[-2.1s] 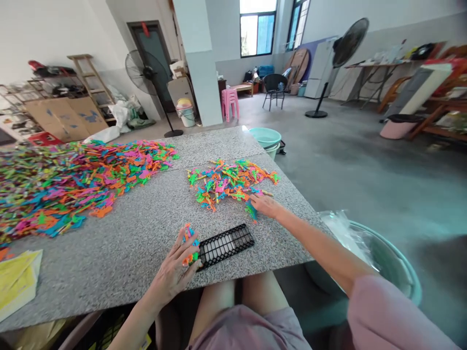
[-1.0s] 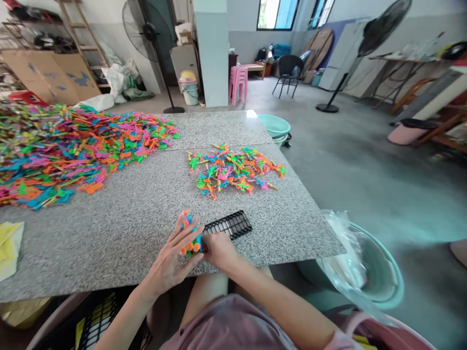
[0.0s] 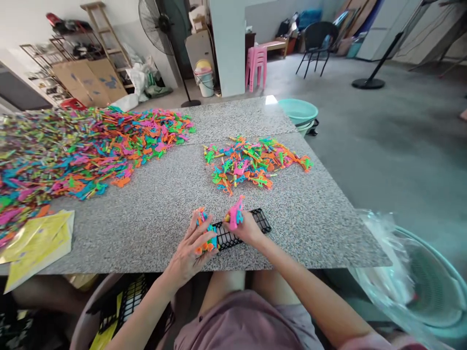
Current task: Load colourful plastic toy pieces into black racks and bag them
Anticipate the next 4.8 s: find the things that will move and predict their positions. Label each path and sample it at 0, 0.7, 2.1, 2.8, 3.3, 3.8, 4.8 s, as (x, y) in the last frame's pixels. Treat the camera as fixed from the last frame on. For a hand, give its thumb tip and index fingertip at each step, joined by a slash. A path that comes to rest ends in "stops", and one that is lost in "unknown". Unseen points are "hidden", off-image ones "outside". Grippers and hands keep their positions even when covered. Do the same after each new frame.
black plastic rack: (236, 230) (228, 230) (226, 233) (225, 235) (222, 237) (223, 237) (226, 237)
blue and orange plastic toy: (225, 187) (224, 184) (218, 237) hidden hidden hidden hidden
pink and green plastic toy: (240, 171) (240, 171) (240, 171) (238, 175) (226, 203) hidden hidden
left hand: (213, 246)/(216, 237) (212, 248)/(215, 237) (206, 251)/(208, 237) (206, 245)/(206, 235) (204, 248)/(204, 238) (204, 247)/(205, 235) (205, 251)/(215, 237)
right hand: (227, 225)/(224, 222) (226, 193)/(226, 188) (214, 248)/(215, 242) (235, 189)/(235, 184) (222, 223)/(228, 219) unknown

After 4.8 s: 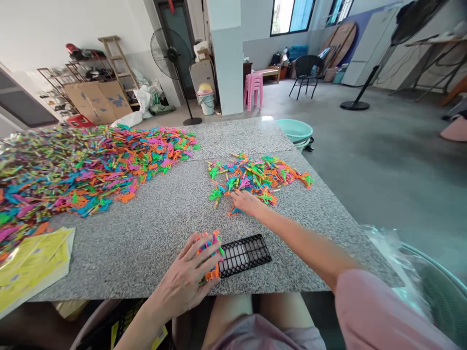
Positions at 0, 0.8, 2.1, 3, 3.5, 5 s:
orange and blue plastic toy: (235, 206) (229, 259) hidden hidden hidden hidden
orange and green plastic toy: (269, 198) (269, 198) (226, 241) hidden hidden hidden
pink and orange plastic toy: hidden hidden (268, 197) (260, 216) (251, 217) hidden
left hand: (216, 272)/(226, 257) (220, 274)/(226, 257) (217, 274)/(224, 265) (218, 286)/(228, 260) (228, 275)/(228, 259) (226, 271)/(229, 258)
right hand: (237, 200)/(235, 204) (228, 270)/(228, 264) (224, 250)/(220, 245) (266, 222)/(261, 222) (257, 214)/(255, 217) (266, 215)/(256, 210)

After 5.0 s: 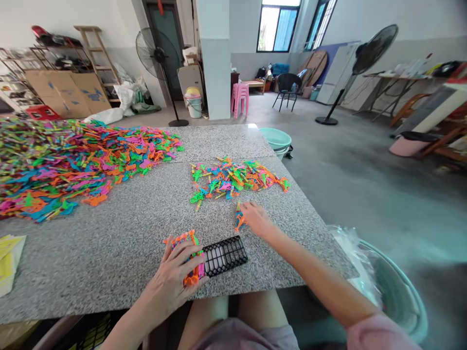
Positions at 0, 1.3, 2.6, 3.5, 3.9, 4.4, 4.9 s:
black plastic rack: (216, 259) (211, 259) (213, 252) (210, 255) (209, 260) stops
blue and pink plastic toy: hidden hidden (227, 199) (233, 201) (236, 218) (229, 234) (206, 250)
left hand: (202, 275)/(207, 262) (203, 275)/(208, 264) (198, 273)/(207, 261) stops
right hand: (245, 218)/(236, 213) (218, 222)/(211, 211) (209, 274)/(209, 271) (239, 208)/(233, 205) (246, 208)/(238, 210) (224, 247)/(225, 242) (202, 251)/(199, 251)

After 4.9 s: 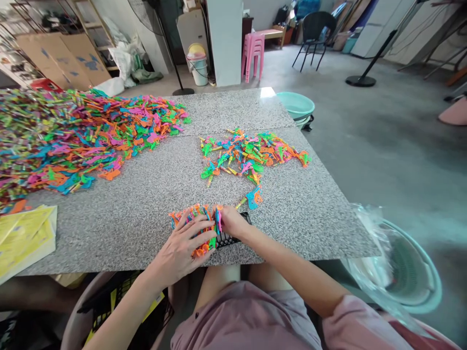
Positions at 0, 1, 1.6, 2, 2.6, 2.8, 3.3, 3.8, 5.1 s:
black plastic rack: (221, 234) (221, 229) (226, 224) (223, 227) (222, 229) stops
blue and orange plastic toy: (253, 199) (260, 200) (220, 237) hidden hidden hidden hidden hidden hidden
green plastic toy: hidden hidden hidden (256, 167) (268, 183) (274, 190) (232, 212) (223, 223) hidden
green and orange plastic toy: hidden hidden hidden hidden (258, 201) (258, 201) (258, 201) (258, 201) (270, 219)
left hand: (210, 245)/(218, 236) (212, 251)/(222, 232) (218, 248)/(226, 226) (215, 243)/(221, 231) (212, 245)/(220, 232) (212, 245)/(220, 232) (213, 245)/(219, 233) (214, 243)/(222, 231) (220, 242)/(225, 227)
right hand: (215, 223)/(212, 222) (252, 220)/(252, 219) (221, 245)/(220, 240) (251, 198)/(247, 186) (262, 195)/(266, 191) (273, 202)/(274, 200) (227, 218)/(224, 208) (222, 219)/(216, 218) (263, 204)/(261, 210)

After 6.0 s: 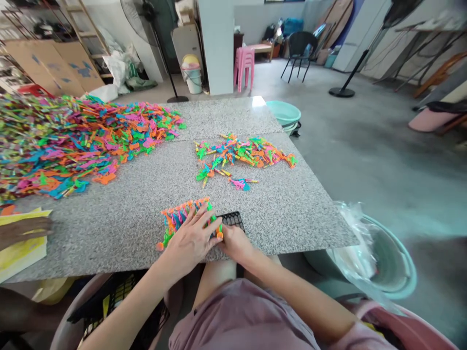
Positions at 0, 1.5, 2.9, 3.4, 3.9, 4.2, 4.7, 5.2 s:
pink and blue plastic toy: (240, 184) (215, 212) hidden hidden hidden hidden hidden hidden
right hand: (219, 239)/(216, 231) (211, 218)/(208, 214) (257, 175)/(258, 170) (266, 175)/(271, 170) (266, 174)/(271, 170) (271, 172)/(272, 171) (259, 204)/(249, 204) (233, 203)/(237, 198)

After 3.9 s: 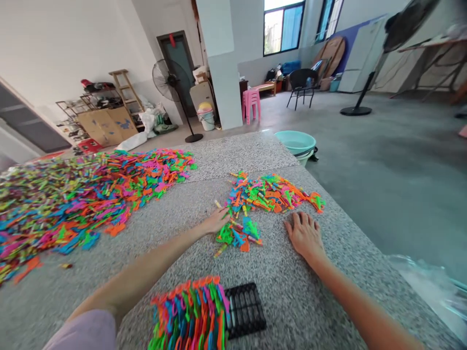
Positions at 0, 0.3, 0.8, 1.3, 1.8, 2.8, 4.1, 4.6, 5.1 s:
black plastic rack: (223, 314) (223, 314) (231, 300) (229, 304) (231, 304) (232, 304) (236, 325) (239, 325) (236, 303)
green plastic toy: hidden (240, 243) (240, 243) (243, 253) (259, 293) hidden hidden hidden hidden
orange and blue plastic toy: (242, 240) (242, 240) (242, 240) (242, 240) (242, 240) (281, 265) (236, 291) (228, 290) hidden
blue and green plastic toy: (250, 228) (250, 228) (250, 228) (250, 228) (250, 228) (250, 228) (250, 228) (250, 228) (273, 243)
left hand: (232, 219)/(232, 212) (215, 248)/(218, 232) (215, 347)/(235, 320) outside/(234, 321) (224, 347)/(236, 320) (225, 341)/(231, 326) (219, 346)/(229, 328) (226, 348)/(240, 326) (225, 346)/(233, 335)
right hand: (286, 223)/(292, 215) (292, 221)/(294, 217) (283, 272)/(269, 270) (247, 267)/(252, 258) (249, 327)/(252, 316) (298, 264)/(289, 259) (227, 296)/(222, 291) (225, 296)/(218, 287) (285, 264)/(272, 261)

